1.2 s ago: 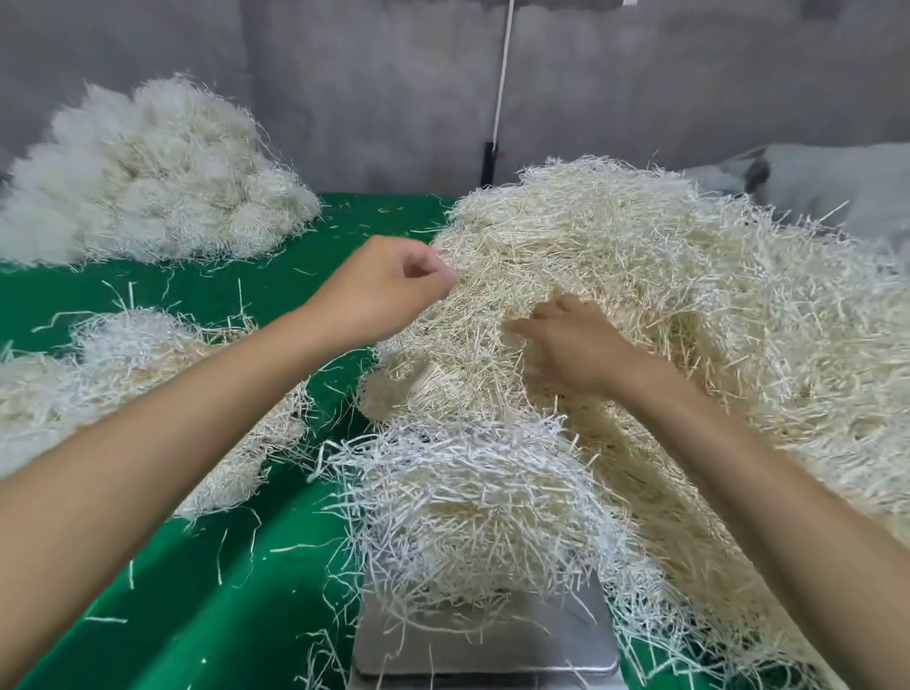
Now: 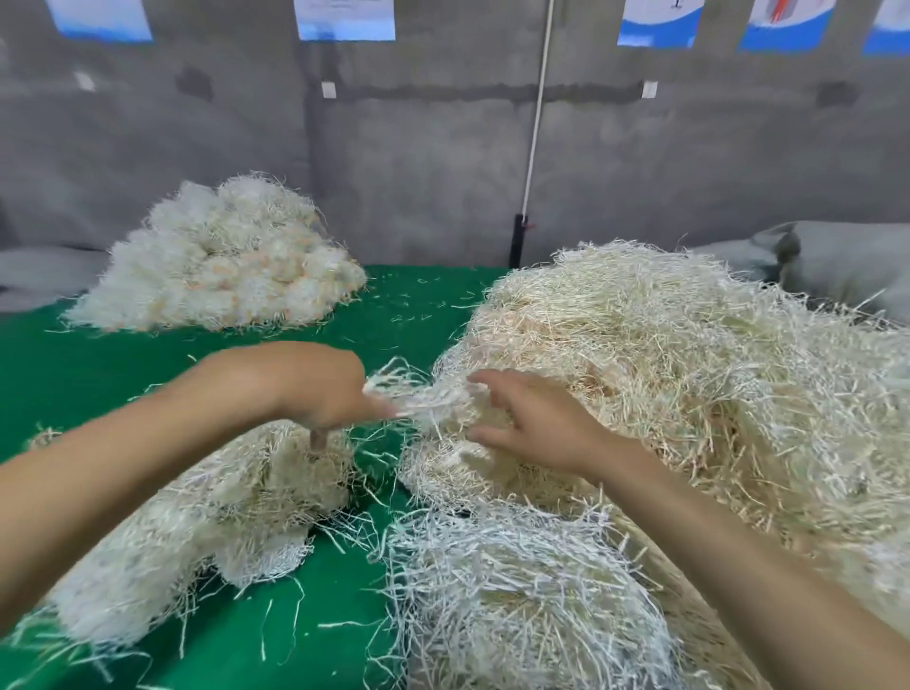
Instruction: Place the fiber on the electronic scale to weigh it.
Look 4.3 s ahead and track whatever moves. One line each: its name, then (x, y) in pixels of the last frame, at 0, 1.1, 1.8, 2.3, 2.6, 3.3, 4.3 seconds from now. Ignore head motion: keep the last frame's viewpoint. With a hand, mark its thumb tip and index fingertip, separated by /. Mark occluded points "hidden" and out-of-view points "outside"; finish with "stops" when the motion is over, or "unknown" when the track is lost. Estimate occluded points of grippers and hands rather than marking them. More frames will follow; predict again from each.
clump of pale shredded fiber: (523, 598) (523, 598) (520, 597) (530, 612) (530, 612) (491, 640) (476, 401)
small tuft of pale fiber strands: (424, 400) (567, 334) hidden hidden hidden hidden hidden
left hand: (401, 402)/(338, 436) (529, 354)/(552, 361) (512, 498)/(544, 481) (542, 396)/(562, 410) (537, 401)/(540, 417) (481, 615)/(486, 550) (488, 417)/(483, 366)
right hand: (464, 430)/(460, 382) (555, 359)/(553, 366) (605, 645)/(552, 510) (656, 389)/(591, 367) (634, 406)/(577, 402) (508, 679)/(456, 569) (460, 350)/(448, 364)

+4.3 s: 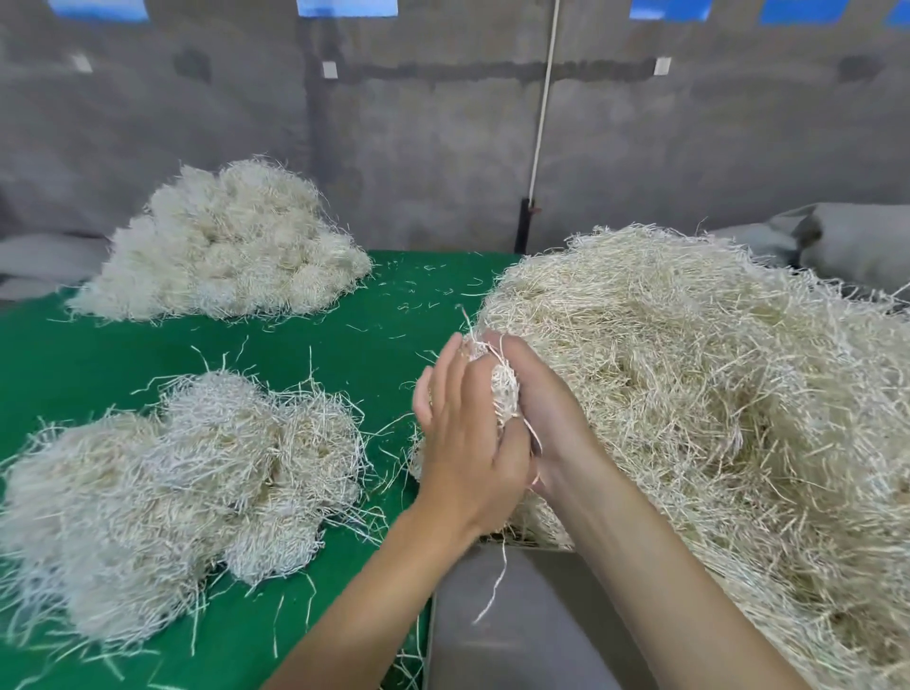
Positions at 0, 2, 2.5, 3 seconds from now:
clump of pale shredded fiber: (495, 396) hidden (524, 385) (398, 320)

